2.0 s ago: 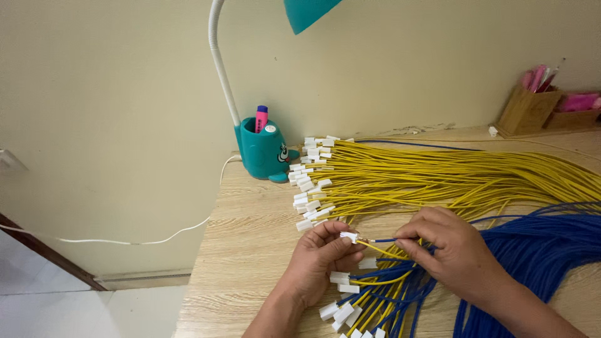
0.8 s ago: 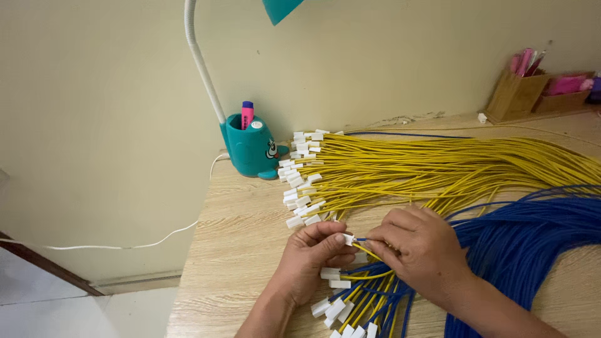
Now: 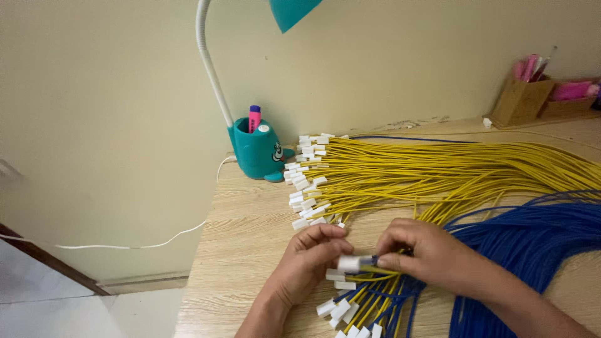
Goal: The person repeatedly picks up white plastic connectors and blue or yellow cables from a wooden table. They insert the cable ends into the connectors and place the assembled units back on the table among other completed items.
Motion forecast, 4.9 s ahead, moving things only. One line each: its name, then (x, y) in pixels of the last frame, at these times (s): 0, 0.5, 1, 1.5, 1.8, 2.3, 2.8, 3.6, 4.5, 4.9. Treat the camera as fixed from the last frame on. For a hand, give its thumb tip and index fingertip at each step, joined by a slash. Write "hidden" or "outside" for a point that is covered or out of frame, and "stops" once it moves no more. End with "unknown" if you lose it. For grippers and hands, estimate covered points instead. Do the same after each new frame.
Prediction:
yellow cable with white connector: (355, 265) (352, 283) stops
blue cable: (372, 260) (370, 277) stops
yellow cable with white connector: hidden (343, 226) (342, 228) (338, 225) (341, 228) (349, 234) (355, 233) (350, 234) stops
blue cable: hidden hidden hidden hidden hidden hidden outside (380, 230) (378, 233) (376, 235)
left hand: (343, 245)/(344, 236) (338, 256)/(341, 251) (328, 239)/(327, 230) (323, 227)/(326, 226) (331, 226)/(332, 228) (345, 238)/(341, 223) (350, 240)/(344, 224) (343, 236)/(340, 225) stops
right hand: (376, 263)/(376, 259) (358, 218)/(359, 215) (377, 208)/(379, 210) (402, 236)/(407, 236) (409, 238)/(421, 242) outside outside (392, 234)/(392, 230) (391, 234)/(391, 231) (388, 235)/(392, 239)

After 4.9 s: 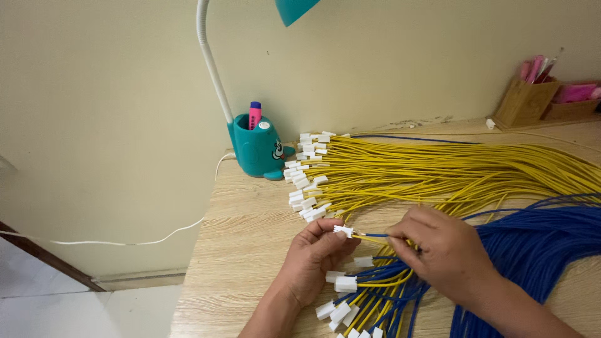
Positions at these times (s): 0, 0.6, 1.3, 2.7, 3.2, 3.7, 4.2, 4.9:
yellow cable with white connector: (350, 234) (351, 240) (357, 252) hidden hidden hidden hidden hidden
blue cable: (377, 235) (367, 239) (366, 249) hidden hidden hidden hidden hidden
yellow cable with white connector: hidden hidden hidden (347, 225) (356, 236) stops
blue cable: hidden hidden hidden hidden hidden hidden outside (389, 231)
left hand: (345, 236)/(341, 227) (346, 235)/(341, 229) (354, 246)/(347, 240) (329, 224)/(338, 224) (348, 236)/(346, 227) stops
right hand: (390, 236)/(394, 239) (376, 241)/(377, 238) (370, 254)/(372, 253) (403, 220)/(406, 225) (421, 258)/(416, 250) outside outside (404, 235)/(398, 239)

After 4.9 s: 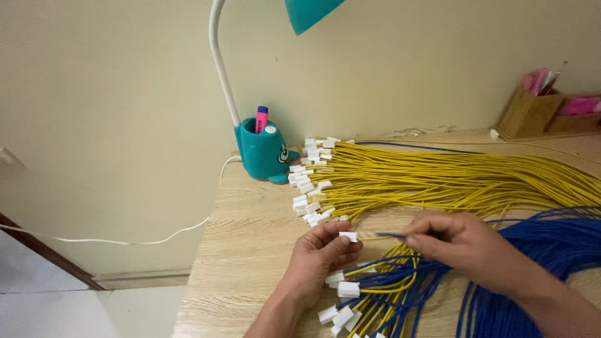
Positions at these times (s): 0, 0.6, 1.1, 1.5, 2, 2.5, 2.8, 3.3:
blue cable: (393, 236) (384, 234) (385, 235) (385, 234) (381, 234) (383, 241) (382, 237) (371, 238)
right hand: (408, 241)/(401, 244) (401, 234)/(399, 234) (403, 233)/(401, 233) (402, 233)/(401, 232) (390, 232)/(388, 230) (394, 243)/(394, 244) (393, 240)/(394, 241) (385, 243)/(385, 242)

